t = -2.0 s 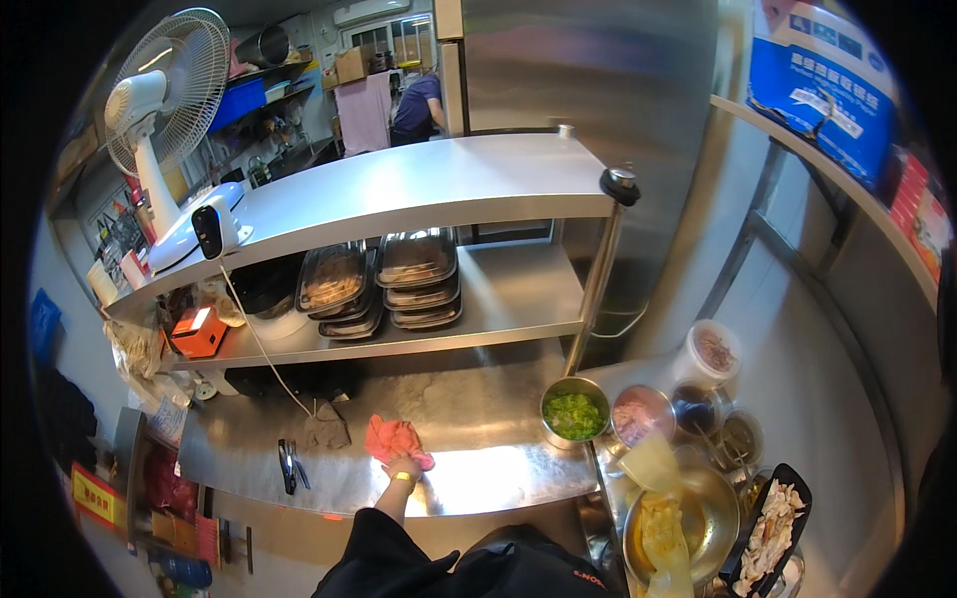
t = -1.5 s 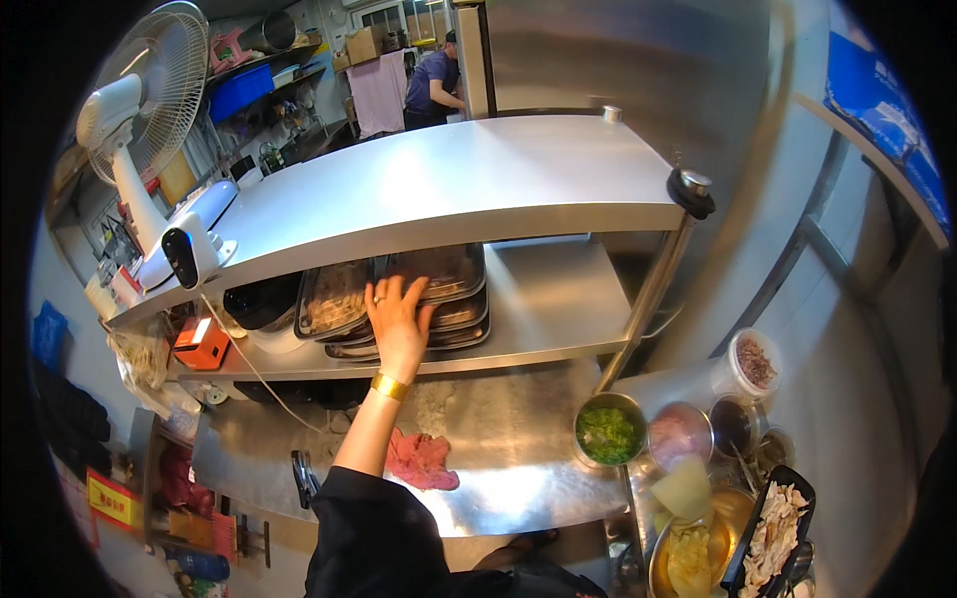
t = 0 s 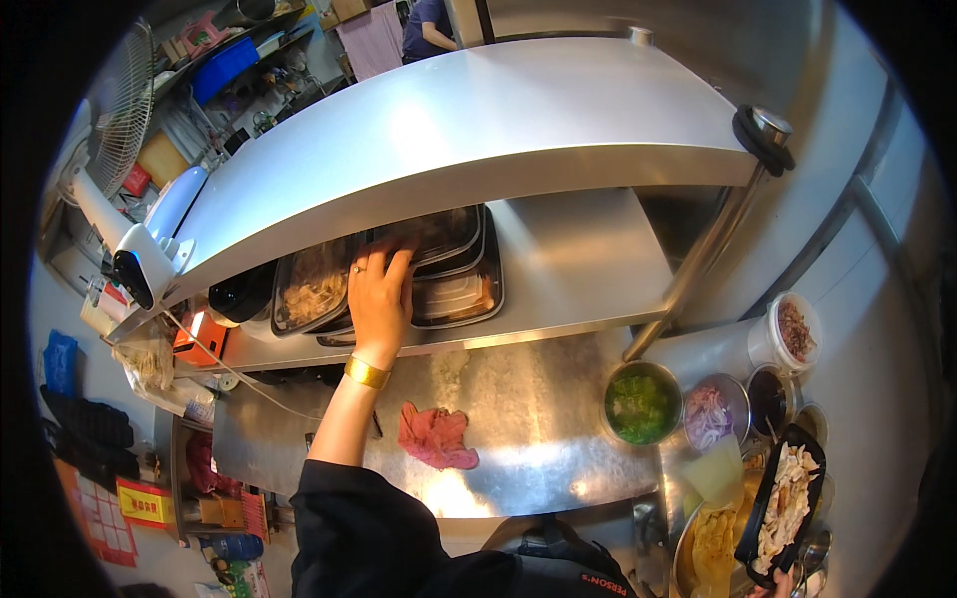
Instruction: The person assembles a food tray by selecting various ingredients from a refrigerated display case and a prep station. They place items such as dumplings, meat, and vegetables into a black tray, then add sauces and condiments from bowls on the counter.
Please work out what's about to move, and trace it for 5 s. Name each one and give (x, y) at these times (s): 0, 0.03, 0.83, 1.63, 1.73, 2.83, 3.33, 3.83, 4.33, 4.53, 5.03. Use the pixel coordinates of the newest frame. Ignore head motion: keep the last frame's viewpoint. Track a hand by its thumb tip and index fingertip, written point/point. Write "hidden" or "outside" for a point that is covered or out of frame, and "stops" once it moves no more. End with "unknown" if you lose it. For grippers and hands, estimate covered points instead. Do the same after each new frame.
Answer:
open black plastic tray: (782, 504) (782, 504) (781, 507) (770, 507) (771, 507) (755, 500) (670, 466) (552, 437) stops
lidded black container of meat: (336, 326) (336, 326) (336, 326) (336, 326) (336, 326) (332, 298) (342, 283) (346, 315) (348, 371) (362, 397) (600, 391)
lidded black container of meat: (336, 341) (336, 341) (336, 341) (336, 341) (336, 341) (361, 339) (358, 329) (333, 380) (332, 446) (300, 360) (330, 405)
lidded black container of meat: (449, 263) (449, 263) (446, 253) (443, 291) stops
left hand: (402, 272)/(409, 241) (401, 272)/(409, 241) (408, 254)/(423, 257) (429, 305)/(440, 310) (397, 318)/(409, 320) (318, 337)/(335, 335) (323, 326)/(336, 331) (355, 375)/(359, 370) (355, 432)/(354, 419) (350, 446)/(347, 432) (353, 481)/(350, 458)
right hand: (781, 567)/(788, 558) (781, 567)/(787, 557) (782, 571)/(787, 559) (775, 573)/(773, 568) (777, 573)/(771, 570) (764, 566)/(769, 550) (699, 527)/(696, 508) (561, 448)/(578, 424) (401, 416)/(412, 422) (431, 441)/(446, 444) (654, 450)/(657, 450)

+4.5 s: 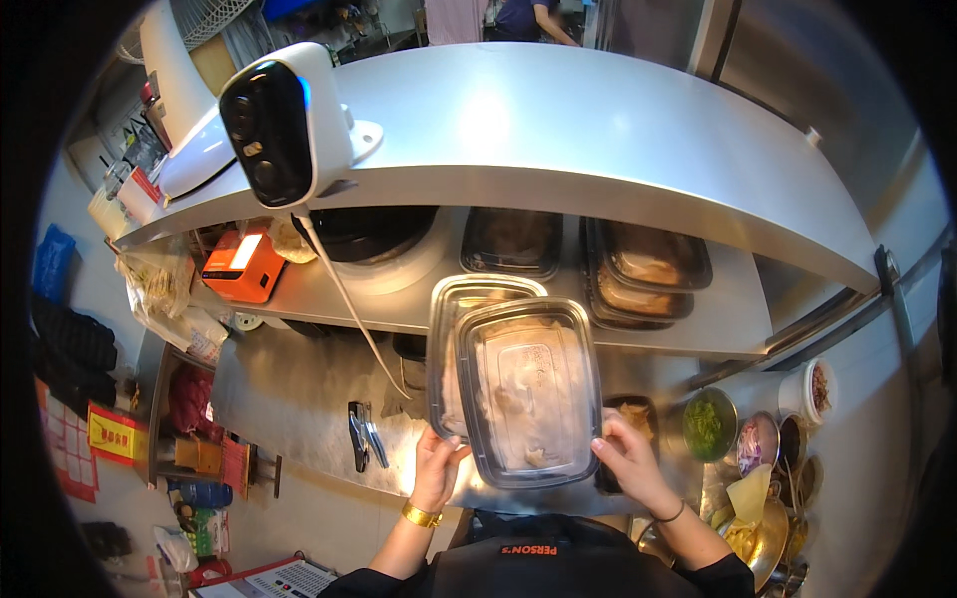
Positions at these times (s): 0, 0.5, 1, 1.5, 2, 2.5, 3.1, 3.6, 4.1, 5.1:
lidded black container of meat: (511, 242) (511, 242) (511, 242) (511, 242) (511, 242) (511, 242) (523, 247) (520, 292) (493, 316) (456, 333)
lidded black container of meat: (529, 392) (722, 410) (737, 327) (748, 379) (793, 410) (793, 413) (744, 292) (757, 294) stops
lidded black container of meat: (456, 336) (512, 399) (590, 402) (613, 406) (720, 420) (760, 320) (760, 345) stops
lidded black container of meat: (656, 256) (656, 256) (656, 256) (656, 256) (656, 256) (656, 256) (656, 256) (656, 256) (654, 271) (556, 326)
left hand: (455, 438)/(453, 421) (468, 481)/(462, 453) (516, 489)/(507, 456) (529, 490)/(520, 452) (612, 463)/(616, 442) (711, 356)/(702, 358) (506, 269)/(502, 282) (474, 350)/(474, 355) (453, 404)/(448, 384) (467, 367)/(467, 350)
right hand: (592, 444)/(607, 447) (750, 463)/(749, 464) (764, 368)/(761, 374) (768, 429)/(767, 434) (802, 473)/(798, 479) (813, 466)/(808, 468) (784, 325)/(798, 314) (699, 269)/(690, 282) (702, 280)/(701, 282) (631, 391)/(635, 386)

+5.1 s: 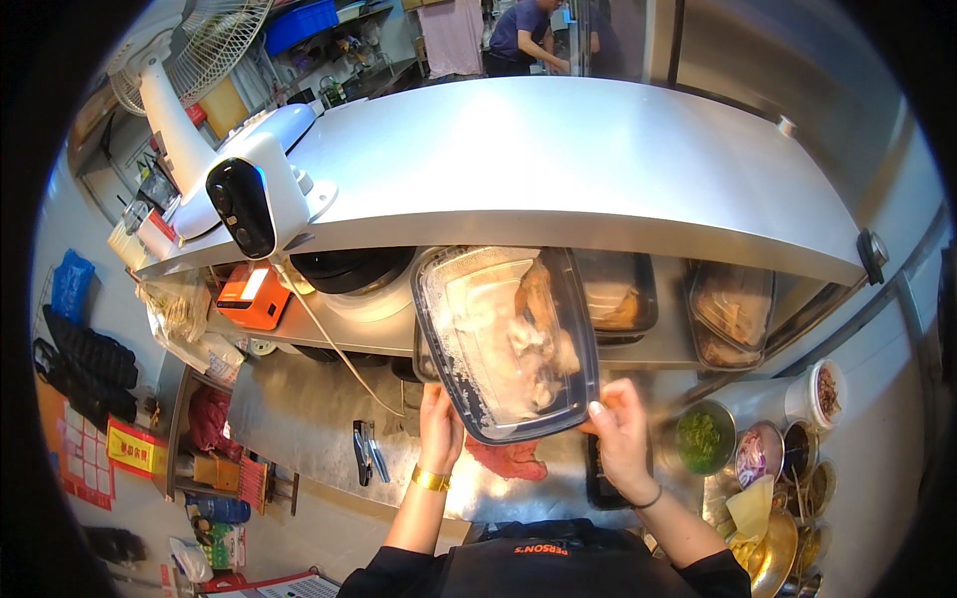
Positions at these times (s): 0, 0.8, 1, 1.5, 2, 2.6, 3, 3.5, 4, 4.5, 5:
lidded black container of meat: (428, 351) (463, 332) (463, 332) (457, 356) (459, 373) (466, 433) (480, 530) (452, 247) (528, 186) stops
lidded black container of meat: (505, 342) (470, 284) (469, 285) (462, 295) (469, 296) (451, 361) (425, 474) (426, 137) (458, 99) (472, 88) (406, 110)
lidded black container of meat: (616, 295) (594, 288) (602, 297) (627, 357) (698, 382) (568, 429) (591, 238) outside outside (433, 14) (433, 14)
lidded black container of meat: (616, 333) (616, 333) (616, 333) (616, 333) (616, 333) (616, 333) (616, 333) (616, 333) (616, 333) (616, 333) (586, 282)
left hand: (447, 383)/(449, 368) (427, 332)/(445, 340) (433, 336)/(451, 343) (433, 357)/(446, 361) (441, 390)/(451, 369) (428, 516)/(427, 470) (383, 558)/(383, 475) (394, 216)/(429, 180) (470, 158)/(367, 90) (380, 126)/(289, 87) (620, 132)/(641, 91)
right hand: (592, 403)/(597, 398) (637, 304)/(638, 321) (646, 332)/(646, 344) (667, 451)/(673, 460) (762, 470)/(754, 460) (686, 486)/(674, 498) (863, 382)/(768, 362) outside/(594, 10) outside (662, 17)/(634, 69) (619, 321)/(618, 328)

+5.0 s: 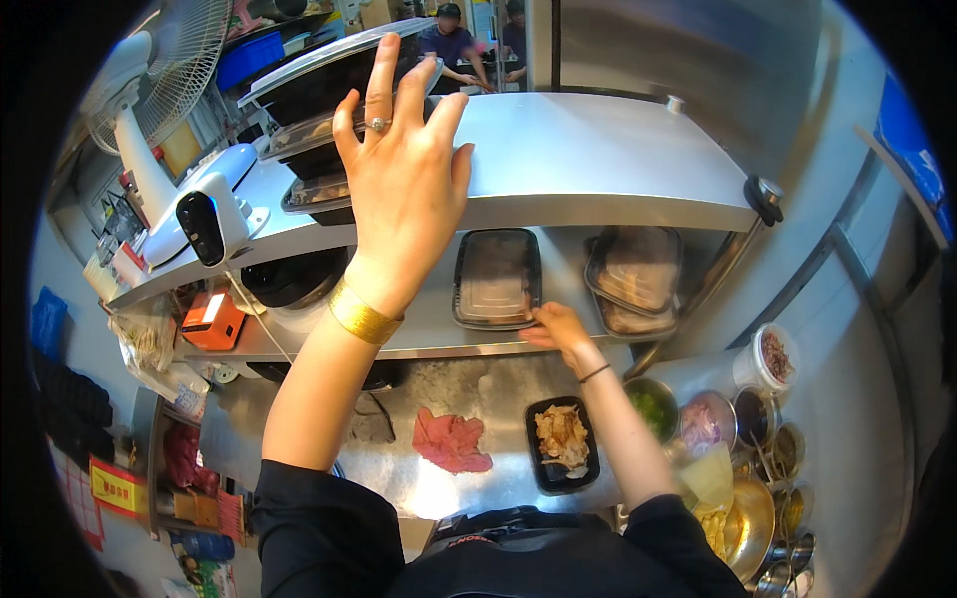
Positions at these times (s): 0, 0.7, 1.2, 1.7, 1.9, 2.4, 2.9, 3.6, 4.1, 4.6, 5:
open black plastic tray: (562, 444) (562, 444) (562, 444) (562, 444) (557, 441) (599, 512) outside (738, 580) (757, 581) (767, 574) (791, 557)
lidded black container of meat: (304, 149) (301, 127) (294, 126) (376, 107) hidden hidden hidden hidden hidden hidden hidden
lidded black container of meat: (498, 278) (527, 346) (537, 169) (494, 129) (494, 129) hidden hidden hidden hidden hidden hidden
left hand: (451, 137)/(460, 102) (397, 125)/(393, 102) (396, 118)/(393, 107) (366, 148)/(372, 123) (479, 351)/(489, 346) (598, 443)/(607, 427) (734, 521)/(735, 510) (762, 522)/(754, 513) (748, 497)/(749, 492) (741, 488)/(739, 475) (718, 485)/(713, 476)
right hand: (533, 309)/(532, 316) (621, 439)/(631, 441) (651, 245)/(637, 246) (596, 381)/(598, 381) (582, 466)/(597, 464) (606, 541)/(607, 534) outside outside/(709, 596) outside (744, 575)/(764, 573) (758, 573)/(771, 573)

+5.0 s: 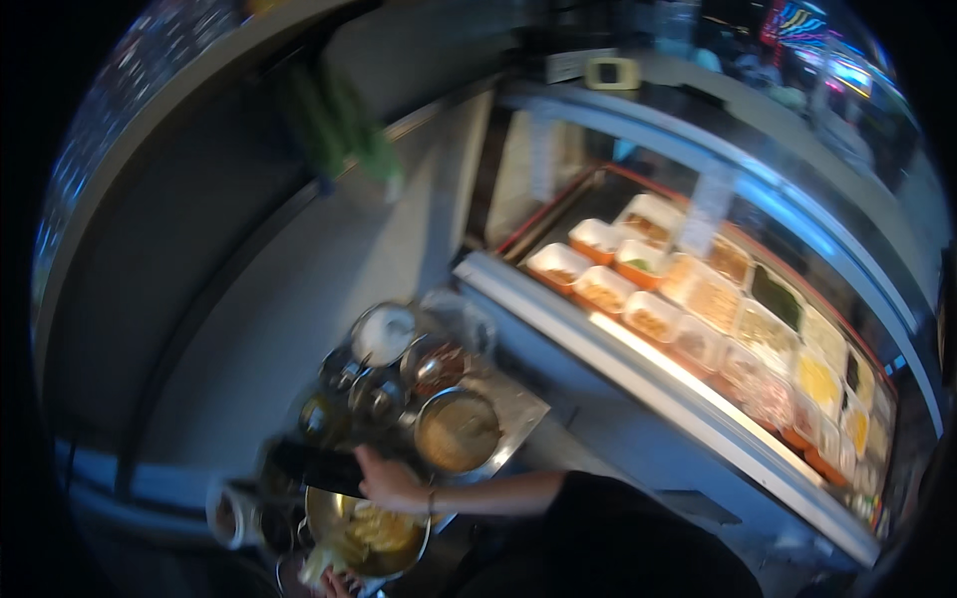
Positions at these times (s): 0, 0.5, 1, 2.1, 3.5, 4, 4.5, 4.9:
open black plastic tray: (321, 468) outside (438, 574) (882, 246) (868, 222) (880, 242) (867, 364) (703, 358)
left hand: (326, 572)/(329, 564) outside outside/(447, 587) (869, 225)/(843, 221) (877, 343)/(872, 324) (861, 210)/(842, 191) (843, 304)/(839, 292) (677, 330)/(675, 327)
right hand: (362, 483)/(360, 450) (396, 582)/(386, 570) (478, 556)/(470, 542) (784, 407)/(784, 407) (837, 392)/(829, 374) (828, 428)/(821, 422) (815, 441)/(809, 428) (817, 432)/(810, 428)

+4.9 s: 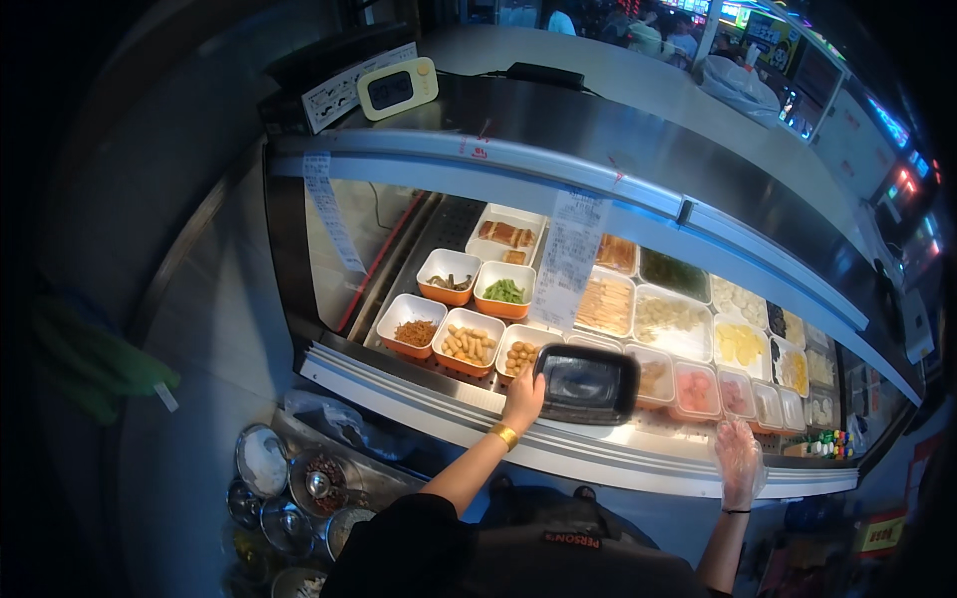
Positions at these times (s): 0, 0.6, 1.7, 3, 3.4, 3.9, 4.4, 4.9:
open black plastic tray: (585, 384) (577, 379) (577, 379) (476, 421) (555, 386) (697, 357) (700, 341) (695, 344)
left hand: (543, 372)/(540, 366) (531, 375)/(529, 370) (531, 374)/(529, 369) (460, 465)/(440, 466) (534, 414)/(513, 415) (676, 358)/(665, 350) (683, 345)/(672, 340) (681, 349)/(670, 344)
right hand: (743, 428)/(734, 421) (733, 421)/(724, 414) (728, 420)/(717, 412) (619, 399)/(622, 372) (735, 354)/(746, 342) (765, 342)/(773, 328) (744, 292)/(751, 278) (747, 284)/(747, 277)

